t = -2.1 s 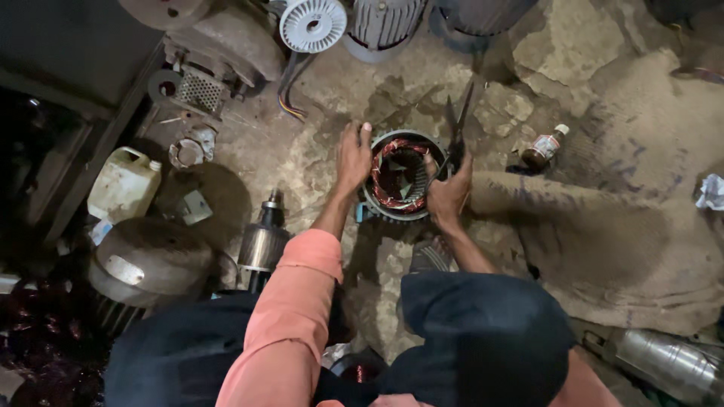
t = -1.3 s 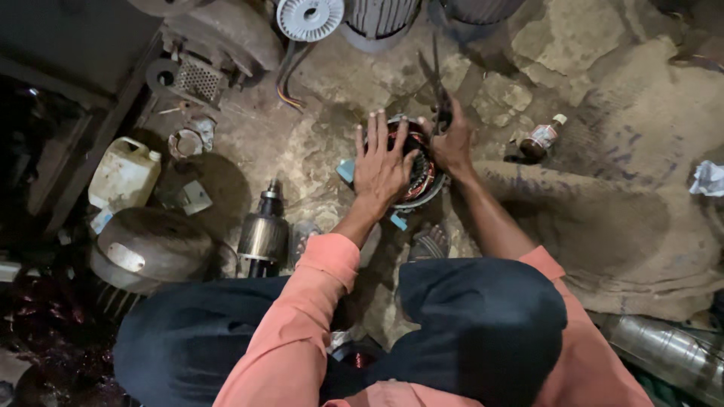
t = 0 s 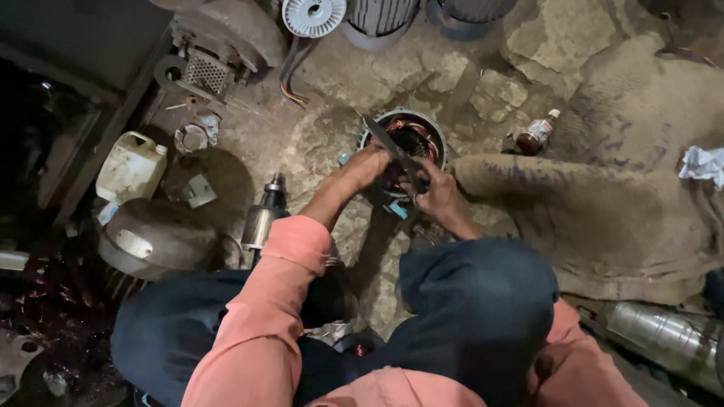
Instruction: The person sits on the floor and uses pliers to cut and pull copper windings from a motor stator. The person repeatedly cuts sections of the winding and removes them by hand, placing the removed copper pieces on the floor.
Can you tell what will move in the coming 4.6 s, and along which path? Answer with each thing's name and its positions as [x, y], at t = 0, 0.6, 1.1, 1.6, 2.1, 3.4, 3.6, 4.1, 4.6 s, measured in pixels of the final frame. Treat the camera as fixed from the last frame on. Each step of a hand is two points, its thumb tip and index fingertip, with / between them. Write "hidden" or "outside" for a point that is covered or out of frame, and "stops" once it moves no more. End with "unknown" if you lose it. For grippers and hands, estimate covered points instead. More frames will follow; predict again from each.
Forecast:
large metal scissors: [403, 161] [439, 182] [433, 182] [429, 183] [421, 186] [401, 181] [400, 167] [459, 133] [462, 125]
left hand: [391, 159]/[402, 155] [378, 176]/[382, 162] [370, 174]/[377, 170] [369, 176]/[375, 170] [373, 175]/[376, 168] [378, 173]/[375, 152] [377, 170]/[372, 151] [336, 144]/[334, 139] [378, 134]/[361, 118]
right hand: [402, 186]/[412, 157] [478, 207]/[452, 171] [473, 185]/[440, 175] [458, 186]/[433, 176] [443, 189]/[420, 174] [422, 192]/[393, 168] [420, 182]/[394, 160] [477, 164]/[480, 126] [430, 139]/[452, 135]

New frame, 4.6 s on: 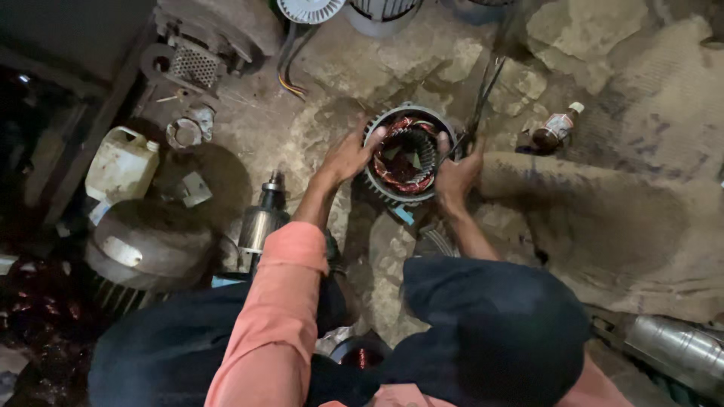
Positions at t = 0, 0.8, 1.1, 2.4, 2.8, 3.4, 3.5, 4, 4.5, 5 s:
large metal scissors: [475, 119] [474, 120] [460, 135] [464, 144] [484, 140] [485, 177] [474, 184] [465, 198] [462, 198] [461, 191]
left hand: [384, 129]/[365, 110] [426, 190]/[420, 172] [427, 183]/[425, 167] [430, 180]/[422, 166] [429, 184]/[414, 181] [433, 188]/[429, 170] [432, 188]/[430, 171] [434, 186]/[431, 171] stops
right hand: [440, 134]/[464, 129] [438, 147]/[480, 129] [426, 163]/[462, 148] [430, 154]/[458, 138] [455, 132]/[474, 133] [468, 201]/[499, 169] [465, 221]/[491, 186] [450, 244]/[477, 201] [447, 224]/[477, 199] [462, 219]/[474, 191]

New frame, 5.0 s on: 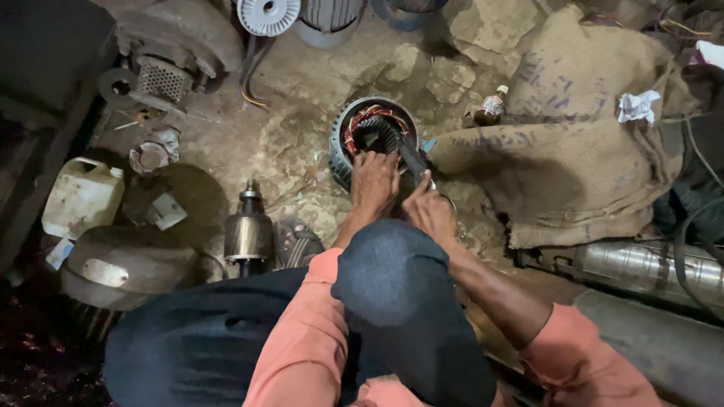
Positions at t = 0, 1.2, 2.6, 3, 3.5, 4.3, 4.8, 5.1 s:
large metal scissors: [421, 173] [420, 162] [434, 138] [415, 105] [425, 154] [375, 192] [420, 154] [417, 159]
left hand: [396, 168]/[394, 158] [398, 167]/[397, 152] [403, 160]/[393, 153] [346, 144]/[325, 133] [357, 122]/[347, 100] [368, 182]/[352, 112] stops
right hand: [426, 198]/[432, 170] [420, 177]/[425, 152] [436, 158]/[440, 120] [398, 119]/[406, 106] [406, 166]/[418, 152] [409, 204]/[382, 169] [447, 156]/[429, 137] [451, 152]/[425, 136]

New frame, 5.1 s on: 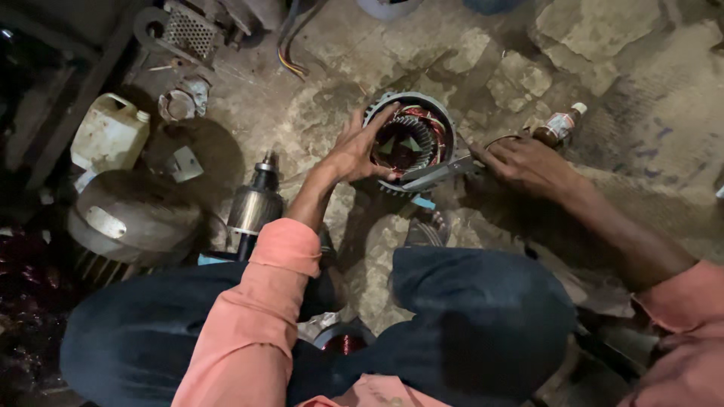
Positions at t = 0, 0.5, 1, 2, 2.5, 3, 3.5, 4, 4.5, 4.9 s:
large metal scissors: [458, 166] [453, 164] [451, 161] [452, 158] [448, 157] [449, 156] stops
left hand: [393, 181]/[396, 104] [390, 183]/[396, 105] [389, 184]/[394, 106] [383, 182]/[394, 104] [383, 178]/[391, 103] [381, 179]/[392, 102] [381, 179]/[391, 103] [380, 179]/[390, 102] stops
right hand: [499, 168]/[473, 143] [494, 162]/[471, 141] [492, 155]/[466, 136] [494, 150]/[472, 132] [488, 153]/[463, 131] [488, 152]/[465, 132] [491, 141]/[464, 130] [478, 153]/[458, 128] [484, 151]/[464, 134] [489, 145]/[468, 131]

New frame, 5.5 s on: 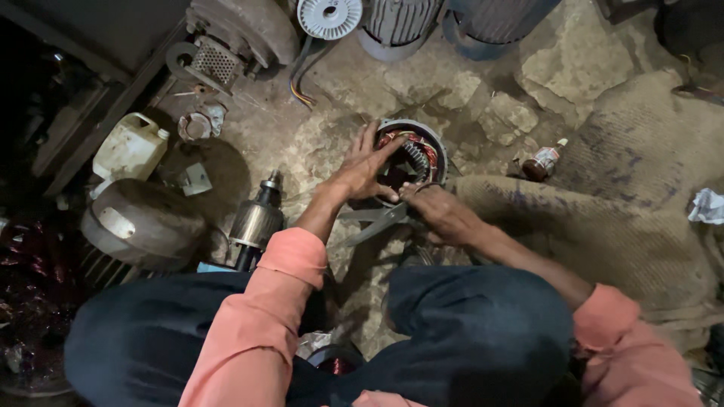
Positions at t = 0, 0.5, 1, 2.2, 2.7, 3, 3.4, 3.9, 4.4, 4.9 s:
large metal scissors: [396, 214] [397, 217] [394, 220] [438, 218] [456, 184] [450, 170] [454, 171] [473, 188] [473, 228] [460, 213]
left hand: [392, 200]/[406, 134] [389, 194]/[406, 156] [395, 190]/[393, 173] [399, 183]/[397, 177] [405, 187]/[406, 174] [415, 198]/[407, 180] [414, 197]/[409, 184] [419, 193]/[412, 178] [377, 151]/[369, 130] [374, 152]/[372, 138]
right hand: [429, 229]/[406, 194] [425, 216]/[407, 195] [421, 219]/[408, 199] [460, 242]/[452, 208] [442, 208]/[463, 190] [421, 190]/[454, 181] [422, 190]/[451, 180] [461, 214]/[475, 184] [487, 255]/[481, 234] [465, 228]/[453, 222]

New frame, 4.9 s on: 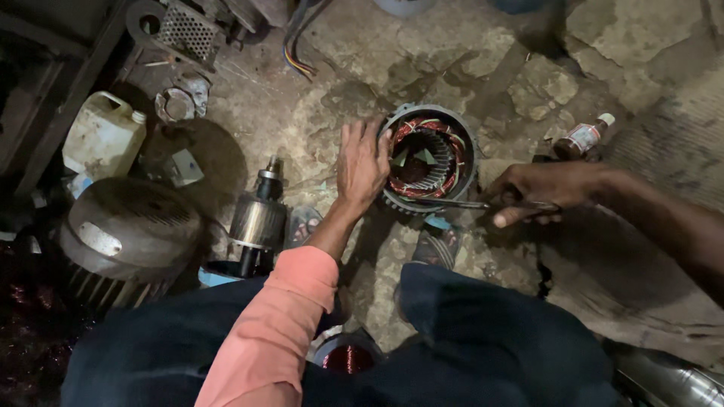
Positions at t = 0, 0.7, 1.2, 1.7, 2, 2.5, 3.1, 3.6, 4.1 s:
large metal scissors: [484, 206] [481, 207] [466, 217] [461, 219] [461, 218] [513, 128] [471, 109] [475, 102] [497, 108]
left hand: [385, 132]/[382, 114] [387, 134]/[386, 113] [389, 133]/[388, 116] [389, 133]/[386, 115] [388, 131]/[386, 114] [381, 120]/[368, 107] [375, 143]/[364, 126] [442, 147]/[435, 96] [399, 134]/[383, 93]
right hand: [492, 228]/[473, 211] [484, 224]/[484, 213] [460, 238]/[475, 222] [452, 240]/[475, 230] [455, 237]/[472, 233] [481, 153]/[511, 127] [444, 121]/[469, 99] [451, 116]/[467, 104] [466, 131]/[498, 103]

